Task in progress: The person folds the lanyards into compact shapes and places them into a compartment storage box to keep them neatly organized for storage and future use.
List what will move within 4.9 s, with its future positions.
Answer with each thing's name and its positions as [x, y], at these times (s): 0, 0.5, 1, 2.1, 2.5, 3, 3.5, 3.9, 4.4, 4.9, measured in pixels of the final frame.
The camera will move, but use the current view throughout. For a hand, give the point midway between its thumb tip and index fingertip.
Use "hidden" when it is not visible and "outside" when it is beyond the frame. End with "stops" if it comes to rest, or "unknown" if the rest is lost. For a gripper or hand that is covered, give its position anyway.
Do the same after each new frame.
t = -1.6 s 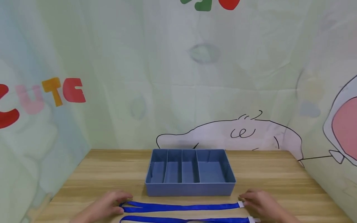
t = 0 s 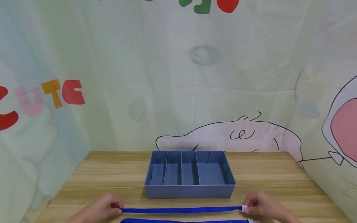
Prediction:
blue lanyard with white clip: [184, 210] [186, 206] [188, 202] [197, 193] [199, 187] [198, 192] [197, 193] [199, 196] [202, 202] [200, 201]
left hand: [117, 211] [117, 209] [118, 204] [124, 192] [125, 183] [130, 179] [142, 175] [153, 169] [173, 171] [187, 169]
right hand: [236, 208] [241, 202] [247, 199] [259, 187] [261, 180] [258, 171] [250, 165] [242, 162] [230, 161] [211, 162]

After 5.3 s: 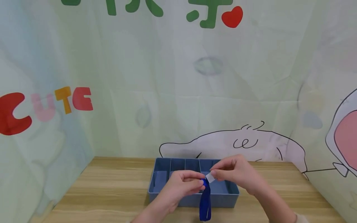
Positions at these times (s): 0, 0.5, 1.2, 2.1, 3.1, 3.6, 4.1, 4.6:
blue lanyard with white clip: [205, 199] [210, 199] [209, 203] [200, 197] [201, 197] [196, 189] [194, 187] [194, 187]
left hand: [197, 177] [200, 183] [199, 181] [183, 176] [168, 178] [161, 175] [161, 175] [161, 178]
right hand: [205, 171] [196, 175] [190, 177] [206, 207] [223, 210] [224, 196] [220, 192] [219, 190]

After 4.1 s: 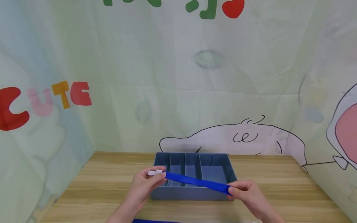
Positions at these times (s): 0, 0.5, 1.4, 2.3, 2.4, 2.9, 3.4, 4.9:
blue lanyard with white clip: [194, 181] [194, 182] [201, 182] [203, 188] [204, 189] [204, 191] [203, 195] [204, 198]
left hand: [161, 170] [161, 173] [169, 174] [181, 174] [182, 175] [191, 179] [196, 183] [192, 184]
right hand: [220, 186] [219, 185] [225, 181] [221, 181] [218, 181] [210, 183] [201, 185] [193, 192]

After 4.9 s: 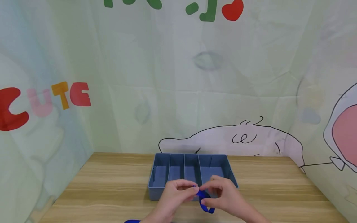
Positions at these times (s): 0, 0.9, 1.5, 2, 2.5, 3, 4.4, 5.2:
left hand: [191, 184] [188, 184] [188, 186] [190, 186] [189, 186] [187, 188] [188, 192] [191, 192]
right hand: [193, 193] [202, 197] unknown

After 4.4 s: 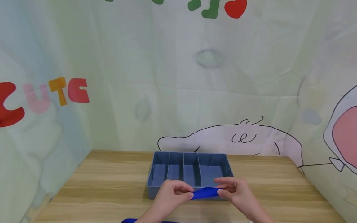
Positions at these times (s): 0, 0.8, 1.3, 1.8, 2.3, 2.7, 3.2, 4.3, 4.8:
blue lanyard with white clip: [205, 193] [207, 194] [205, 195] [207, 193] [205, 192] [204, 191] [205, 187] [200, 192] [199, 197]
left hand: [188, 191] [190, 192] [191, 192] [195, 190] [197, 189] [196, 186] [198, 187] [191, 191] [192, 200]
right hand: [208, 185] [210, 190] [206, 192] [205, 188] [199, 187] [199, 186] [199, 186] [196, 189] [194, 193]

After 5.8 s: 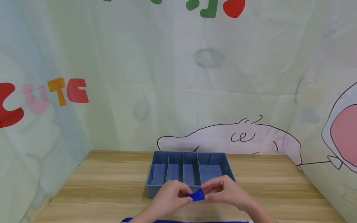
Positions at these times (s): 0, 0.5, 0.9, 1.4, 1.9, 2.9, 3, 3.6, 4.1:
blue lanyard with white clip: [196, 196] [182, 188] [174, 176] [166, 166] [163, 161] [162, 163] [163, 164] hidden hidden
left hand: [186, 198] [174, 191] [166, 179] [158, 168] [156, 163] [155, 163] [155, 163] [159, 167] [163, 169]
right hand: [196, 190] [221, 169] [224, 168] [223, 169] [223, 169] [223, 172] [223, 172] [223, 172] [225, 175]

